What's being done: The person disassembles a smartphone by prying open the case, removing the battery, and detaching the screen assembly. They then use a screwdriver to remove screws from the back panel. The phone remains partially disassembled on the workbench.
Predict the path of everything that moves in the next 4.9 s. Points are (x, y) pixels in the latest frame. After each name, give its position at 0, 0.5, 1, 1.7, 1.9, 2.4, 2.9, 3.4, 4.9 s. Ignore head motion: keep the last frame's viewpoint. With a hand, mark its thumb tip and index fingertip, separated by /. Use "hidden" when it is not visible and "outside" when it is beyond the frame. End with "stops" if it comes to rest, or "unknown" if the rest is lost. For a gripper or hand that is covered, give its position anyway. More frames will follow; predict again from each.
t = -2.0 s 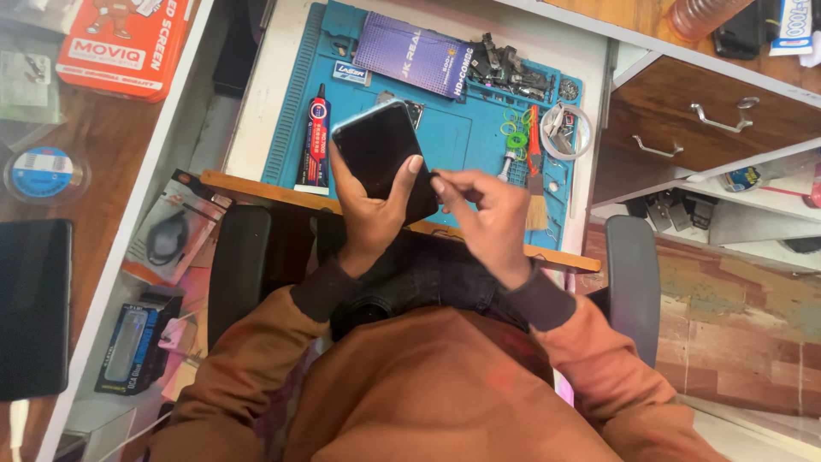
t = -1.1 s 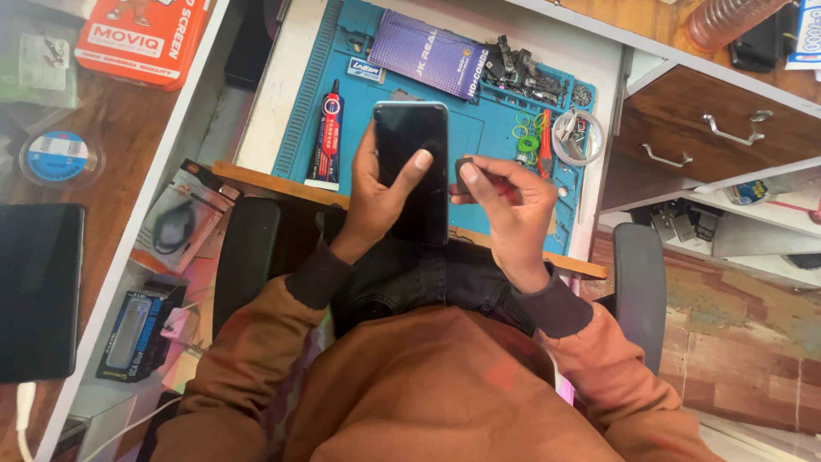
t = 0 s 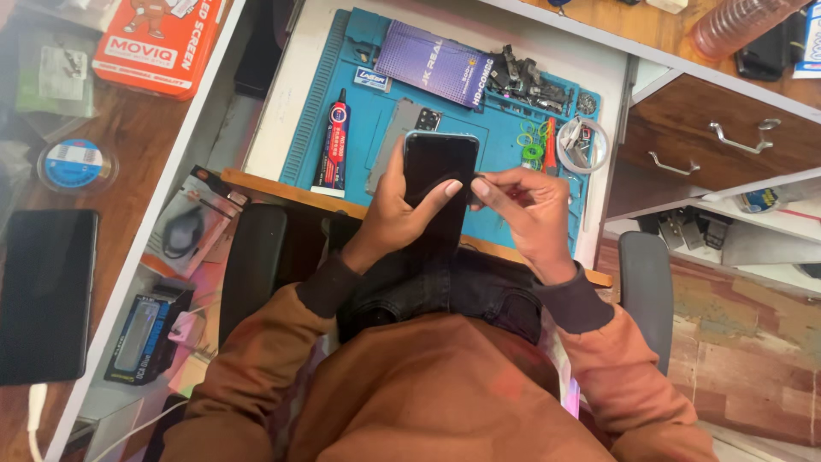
smartphone body with black screen: (436, 190) (435, 194) (437, 200) (446, 199) (450, 196) (452, 200) (444, 214) (446, 206) (455, 214)
small dark pry pick: (477, 181) (518, 161) (495, 165) (495, 163) (493, 160) (497, 175) (501, 189) hidden (486, 190)
left hand: (454, 185)/(438, 136) (447, 181)/(440, 128) (450, 192)/(447, 138) (467, 206)/(443, 145) (466, 203)/(437, 145) (465, 216)/(447, 170) (461, 229)/(457, 166) (459, 226)/(455, 175) (466, 240)/(463, 191)
right hand: (480, 184)/(479, 179) (525, 161)/(520, 148) (506, 160)/(497, 152) (500, 172)/(509, 169) (500, 172)/(504, 159) (504, 190)/(494, 167) (513, 186)/(502, 179) (526, 181)/(521, 152) (497, 197)/(496, 176)

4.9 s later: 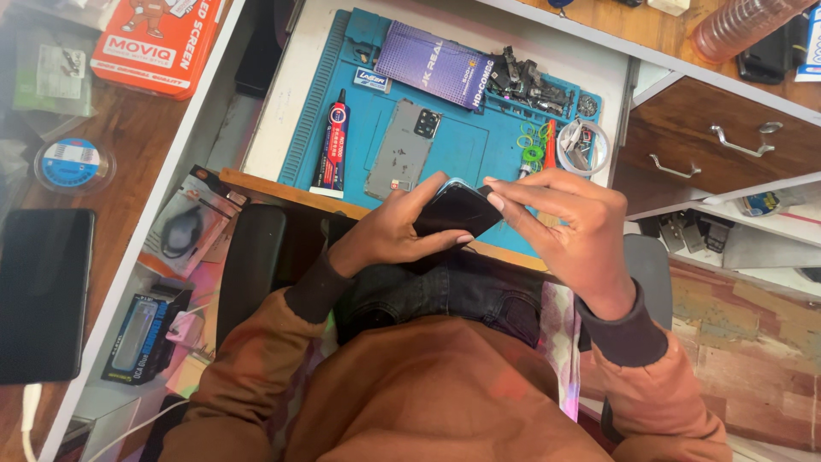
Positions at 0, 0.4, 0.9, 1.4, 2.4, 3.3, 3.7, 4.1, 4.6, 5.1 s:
smartphone body with black screen: (455, 216) (454, 214) (452, 213) (464, 229) (458, 227) (462, 249) (454, 230) (430, 251) (503, 139) (408, 173)
small dark pry pick: (486, 191) (486, 189) (497, 189) (506, 188) (475, 199) (478, 219) hidden hidden hidden (506, 221)
left hand: (467, 241)/(463, 192) (463, 240)/(458, 188) (466, 237)/(451, 185) (469, 258)/(465, 205) (460, 256)/(454, 204) (460, 278)/(461, 223) (458, 264)/(455, 206) (452, 253)/(465, 172) (426, 182)/(464, 163) (406, 176)/(413, 139)
right hand: (498, 199)/(497, 177) (498, 197)/(497, 176) (490, 206)/(470, 180) (514, 179)/(504, 168) (486, 207)/(491, 190) (495, 222)/(483, 208) (541, 164)/(515, 194) (465, 236)/(492, 217) (537, 169)/(550, 160) (477, 214)/(500, 215)

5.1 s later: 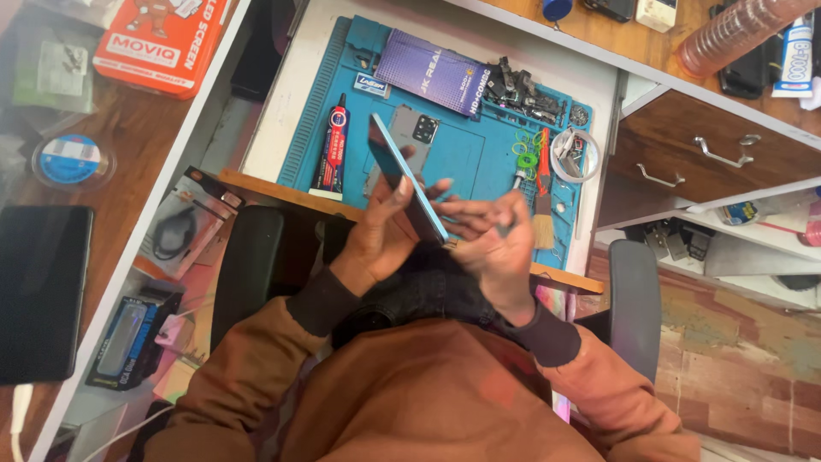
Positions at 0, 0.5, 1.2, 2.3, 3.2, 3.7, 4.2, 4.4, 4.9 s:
smartphone body with black screen: (408, 180) (372, 163) (378, 164) (384, 171) (423, 194) (424, 192) (422, 194) (423, 192) (442, 210)
small dark pry pick: (504, 228) (469, 211) (443, 216) (446, 217) (461, 209) (458, 214) (449, 219) (462, 224) (478, 202)
left hand: (407, 183)/(413, 147) (371, 163)/(376, 159) (385, 169)/(388, 154) (404, 177)/(388, 146) (439, 208)/(420, 150) (458, 250)/(418, 145) (452, 253)/(428, 160) (459, 248)/(425, 159) (468, 263)/(425, 154)
right hand: (476, 221)/(498, 222) (467, 221)/(448, 192) (452, 228)/(453, 208) (445, 226)/(446, 216) (467, 215)/(471, 207) (461, 222)/(466, 211) (456, 225)/(461, 217) (469, 226)/(479, 220) (484, 210)/(489, 199)

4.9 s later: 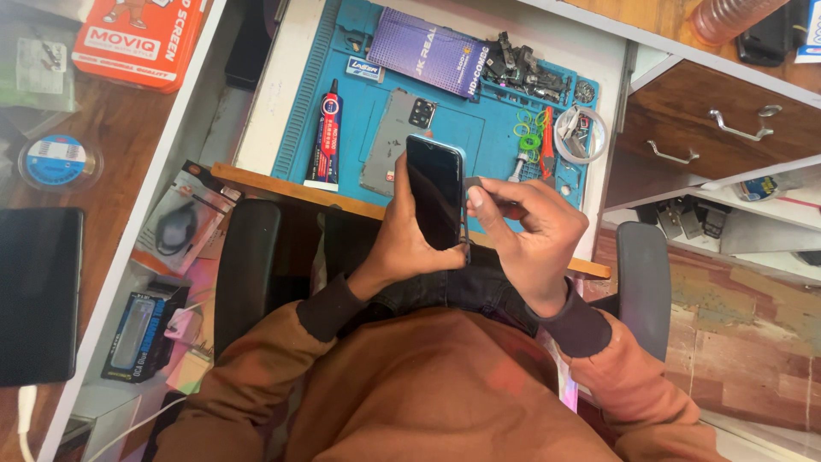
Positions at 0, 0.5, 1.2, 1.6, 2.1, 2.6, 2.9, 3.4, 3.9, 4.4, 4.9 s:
smartphone body with black screen: (436, 195) (443, 202) (439, 201) (439, 203) (439, 205) (438, 207) (442, 208) (455, 223) (454, 227) (453, 237) (453, 234)
small dark pry pick: (471, 186) (479, 191) (490, 197) (491, 189) (492, 190) (494, 198) (495, 203) (497, 210) (501, 215) (514, 204) (480, 219)
left hand: (464, 249)/(417, 136) (482, 246)/(416, 158) (459, 243)/(412, 139) (455, 243)/(417, 136) (452, 244)/(417, 141) (450, 234)/(410, 168) (448, 229)/(416, 170) (451, 244)/(437, 184) (455, 252)/(441, 182) (460, 256)/(443, 186) (455, 257)/(453, 186)
right hand: (477, 194)/(483, 182) (476, 205)/(489, 207) (499, 201)/(507, 196) (503, 192)/(502, 177) (499, 193)/(502, 179) (495, 196)/(496, 184) (499, 204)/(490, 187) (510, 212)/(505, 194) (514, 216)/(508, 201) (528, 209)/(526, 188) (492, 222)/(500, 205)

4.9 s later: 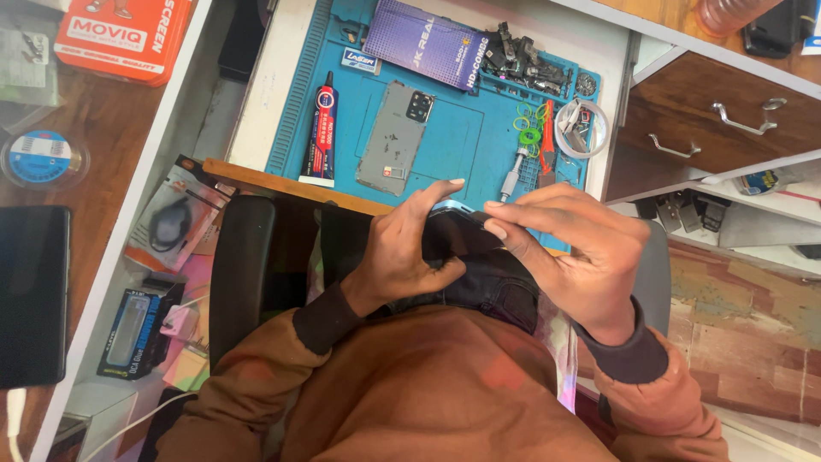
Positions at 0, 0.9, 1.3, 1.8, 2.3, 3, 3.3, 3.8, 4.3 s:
smartphone body with black screen: (454, 231) (468, 228) (426, 200) (408, 187) (415, 198) (416, 213) (432, 224) stops
light blue phone frame: hidden hidden (452, 211) (437, 187) (438, 202) (430, 214) (435, 221) (446, 236) (449, 241)
black motherboard cover plate: hidden hidden hidden hidden hidden (444, 172) (458, 184) hidden hidden
left hand: (456, 254)/(453, 182) (451, 256)/(464, 179) (448, 258)/(408, 148) (412, 237)/(420, 133) (412, 252)/(432, 138) (399, 246)/(451, 214) (407, 201)/(469, 190) (414, 210)/(440, 159) (432, 214)/(450, 155)
right hand: (495, 219)/(503, 202) (490, 208)/(492, 193) (546, 147)/(540, 132) (593, 151)/(591, 133) (553, 135)/(560, 117) (443, 223)/(463, 140) (440, 232)/(464, 148) (453, 222)/(470, 173) (458, 208)/(473, 165)

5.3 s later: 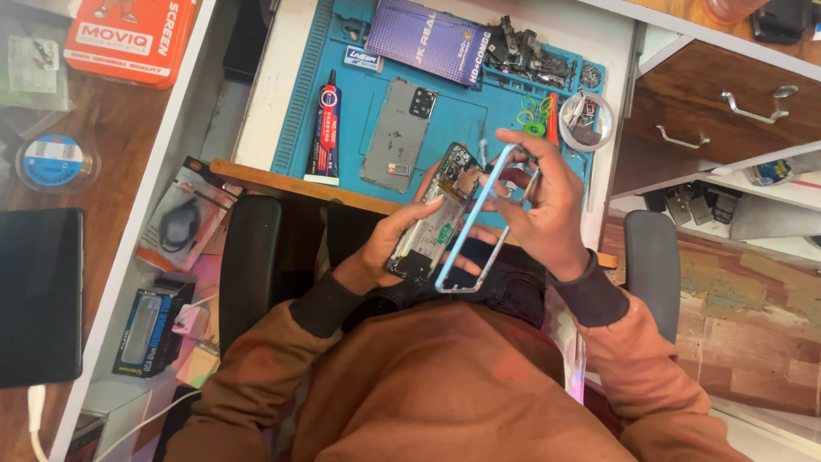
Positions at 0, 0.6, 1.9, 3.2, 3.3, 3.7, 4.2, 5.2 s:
smartphone body with black screen: (434, 216) (384, 173) (400, 190) (363, 158) (350, 154) (281, 136) (315, 142) (433, 179)
light blue phone frame: (488, 218) (413, 142) (413, 199) (431, 169) (430, 162) (398, 116) (389, 126) (403, 121)
black motherboard cover plate: (516, 173) (418, 100) (409, 103) stops
left hand: (437, 198)/(461, 155) (365, 149)/(399, 135) (392, 156)/(406, 115) (327, 135)/(361, 94) (310, 130)/(355, 96) (235, 120)/(249, 81) (257, 117)/(306, 62) (441, 180)/(439, 161)
right hand: (487, 188)/(503, 137) (427, 111)/(443, 75) (422, 184)/(417, 129) (450, 161)/(448, 111) (451, 150)/(449, 107) (433, 105)/(422, 60) (436, 94)/(419, 67) (451, 239)/(447, 210)

